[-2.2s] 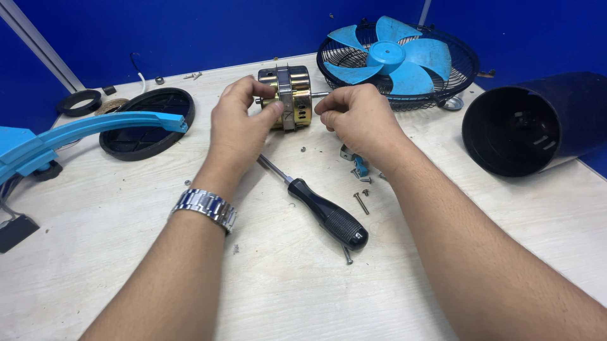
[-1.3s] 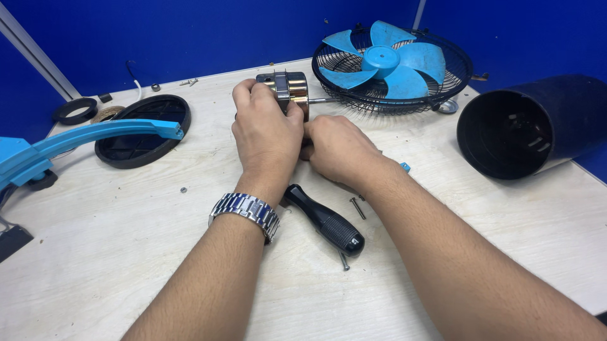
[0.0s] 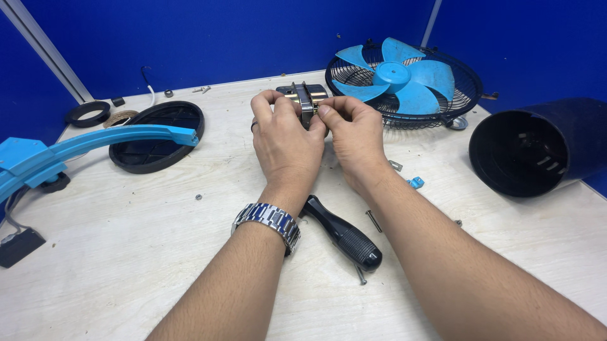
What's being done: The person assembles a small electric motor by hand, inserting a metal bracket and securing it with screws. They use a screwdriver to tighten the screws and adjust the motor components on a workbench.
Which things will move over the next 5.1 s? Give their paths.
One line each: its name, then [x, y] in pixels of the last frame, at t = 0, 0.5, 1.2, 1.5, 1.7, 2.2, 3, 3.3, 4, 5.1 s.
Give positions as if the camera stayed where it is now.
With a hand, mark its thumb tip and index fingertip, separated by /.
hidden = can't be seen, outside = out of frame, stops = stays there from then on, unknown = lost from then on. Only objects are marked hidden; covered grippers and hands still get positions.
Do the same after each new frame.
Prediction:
small metal nut: [316, 108] [315, 109] [317, 108] [316, 109] [317, 109] [317, 109] hidden hidden [327, 150] hidden
right hand: [322, 107]/[316, 106] [322, 110]/[319, 106] [322, 110]/[323, 108] [322, 111]/[324, 112] [323, 110]/[323, 109] [324, 109]/[325, 109] [320, 111]/[321, 108] [326, 115]/[330, 106] [334, 128]/[328, 112] [370, 192]/[366, 183]

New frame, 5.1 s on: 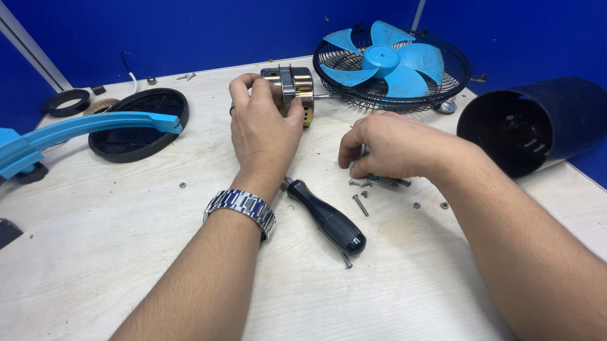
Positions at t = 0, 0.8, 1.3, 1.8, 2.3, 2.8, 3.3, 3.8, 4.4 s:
right hand: [354, 175]/[350, 166] [327, 123]/[334, 122] [306, 93]/[304, 90] [311, 92]/[307, 88] [310, 93]/[307, 83] [308, 91]/[307, 83] [304, 93]/[303, 91] [303, 90]/[305, 89] [307, 90]/[302, 84]

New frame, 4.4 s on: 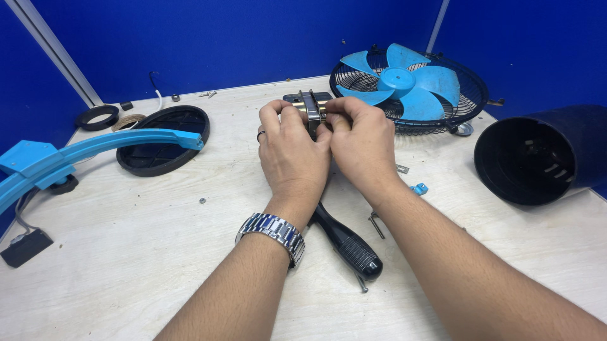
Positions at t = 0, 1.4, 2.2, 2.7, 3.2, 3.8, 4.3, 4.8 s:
right hand: [331, 117]/[326, 110] [339, 139]/[338, 125] [345, 142]/[343, 136] [335, 148]/[340, 143] [335, 114]/[330, 114] [323, 111]/[321, 110] [321, 115]/[326, 110] [319, 113]/[322, 107]

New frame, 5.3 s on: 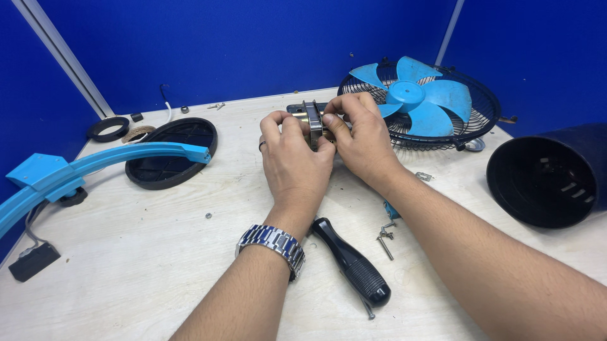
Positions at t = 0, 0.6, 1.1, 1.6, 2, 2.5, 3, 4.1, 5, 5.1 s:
small metal nut: hidden hidden [433, 260] [433, 260] [433, 260] [433, 260] [433, 260] [392, 159] [324, 120] hidden
left hand: [326, 140]/[308, 130] [326, 139]/[307, 131] [323, 137]/[308, 133] [315, 143]/[306, 134] [312, 145]/[304, 136] [309, 145]/[301, 136] [309, 146]/[301, 138] [320, 140]/[303, 139] [319, 131]/[302, 132] [319, 130]/[304, 131]
right hand: [328, 117]/[328, 116] [341, 124]/[336, 114] [368, 133]/[357, 131] [398, 149]/[385, 149] [429, 231]/[420, 226] [461, 220]/[447, 224] [460, 229]/[442, 228] [400, 157]/[392, 153] [328, 119]/[327, 119] [326, 122]/[325, 122]

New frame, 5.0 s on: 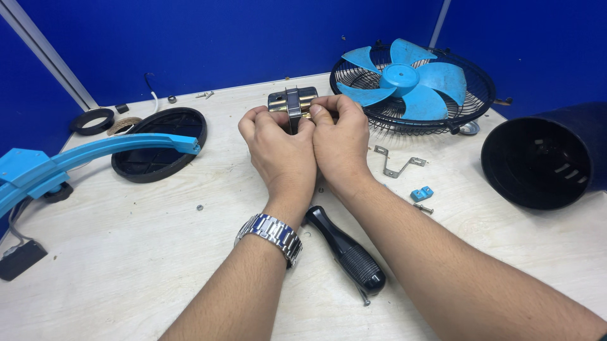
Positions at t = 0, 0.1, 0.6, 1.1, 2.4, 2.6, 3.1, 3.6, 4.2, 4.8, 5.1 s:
small metal nut: [310, 108] hidden hidden hidden hidden [319, 165] [328, 179] [321, 103] [302, 104] [291, 101] [293, 100]
left hand: [306, 121]/[289, 122] [306, 119]/[290, 120] [309, 120]/[293, 120] [310, 122]/[293, 121] [317, 123]/[296, 120] [314, 123]/[295, 119] [306, 124]/[289, 120] [303, 119]/[286, 118] [305, 114]/[287, 118] [294, 110]/[279, 114] [296, 110]/[280, 115]
right hand: [315, 108]/[314, 107] [313, 110]/[312, 111] [314, 112]/[314, 110] [317, 113]/[320, 114] [322, 107]/[325, 98] [331, 113]/[328, 111] [330, 192]/[324, 182] [326, 106]/[323, 101] [309, 106]/[313, 101] [299, 101]/[297, 97] [299, 106]/[293, 96]

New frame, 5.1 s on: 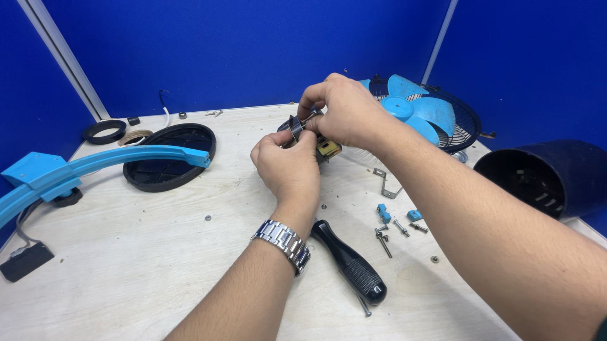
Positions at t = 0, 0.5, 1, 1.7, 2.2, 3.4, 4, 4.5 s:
small metal nut: [306, 123] [308, 123] [311, 123] [317, 121] hidden hidden hidden [324, 125]
left hand: [310, 132]/[293, 135] [313, 133]/[296, 137] [313, 132]/[296, 135] [323, 133]/[302, 137] [320, 135]/[301, 137] [324, 138]/[308, 136] [324, 135]/[307, 137] [320, 132]/[303, 135]
right hand: [312, 128]/[307, 119] [307, 125]/[310, 120] [307, 109]/[307, 112] [317, 117]/[310, 114] [318, 126]/[318, 122] [332, 131]/[328, 124] [344, 116]/[342, 112] [332, 122]/[330, 114]

